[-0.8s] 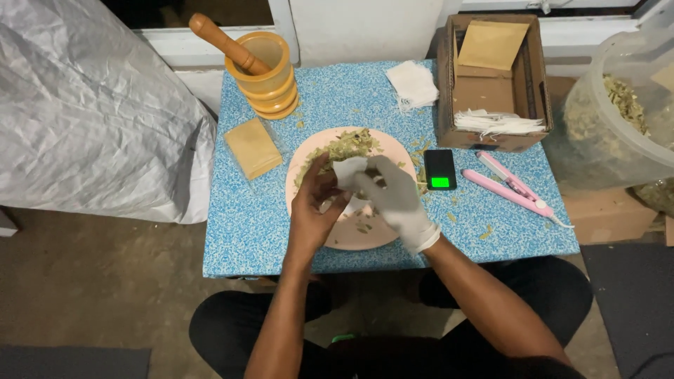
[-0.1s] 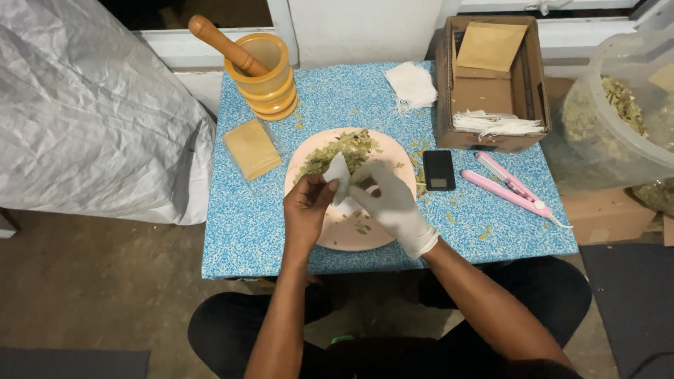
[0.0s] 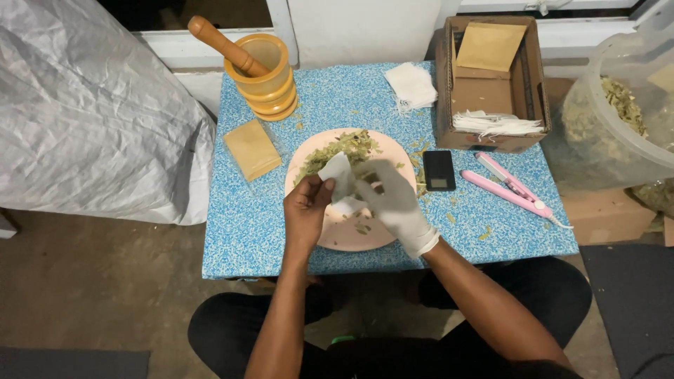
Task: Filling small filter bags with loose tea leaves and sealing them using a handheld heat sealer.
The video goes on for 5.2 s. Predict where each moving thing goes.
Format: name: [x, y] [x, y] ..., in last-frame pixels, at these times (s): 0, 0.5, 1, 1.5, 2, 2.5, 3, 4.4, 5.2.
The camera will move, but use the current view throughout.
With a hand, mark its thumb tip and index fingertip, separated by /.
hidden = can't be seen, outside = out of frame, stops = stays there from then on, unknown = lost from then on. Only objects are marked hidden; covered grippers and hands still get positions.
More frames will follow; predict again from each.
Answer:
white filter bag: [336, 176] [346, 178] [345, 175] [345, 173] [347, 171] [345, 170] [312, 169] [321, 169] [397, 223]
pink handheld heat sealer: [511, 188] [511, 188] [511, 188] [511, 188] [511, 188] [511, 188] [506, 192] [513, 191] [537, 197]
left hand: [328, 184]/[329, 185] [336, 182]/[337, 177] [335, 183]/[337, 176] [350, 189]/[343, 167] [336, 182]/[335, 170] [334, 183]/[332, 175] [296, 179]/[296, 171] [309, 179]/[307, 172] [384, 218]/[388, 212]
right hand: [354, 178]/[354, 170] [353, 188]/[362, 159] [358, 180]/[360, 171] [353, 178]/[359, 171] [356, 179]/[360, 175] [355, 177]/[359, 171] [488, 176]/[473, 164] [499, 201]/[512, 178] [411, 238]/[398, 225]

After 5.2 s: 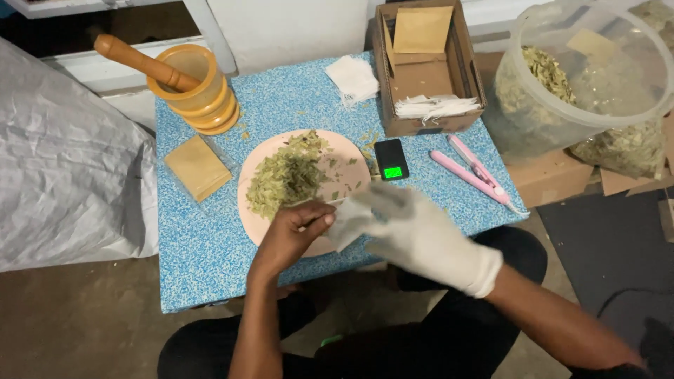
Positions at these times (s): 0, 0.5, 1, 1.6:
white filter bag: [349, 222] [329, 250] [401, 139] [410, 140]
left hand: [337, 219]/[341, 212] [325, 237]/[333, 223] [267, 201]/[270, 189] [253, 198]/[258, 191]
right hand: [364, 236]/[347, 226] [333, 246]/[345, 241] [409, 143]/[414, 134] [418, 143]/[423, 134]

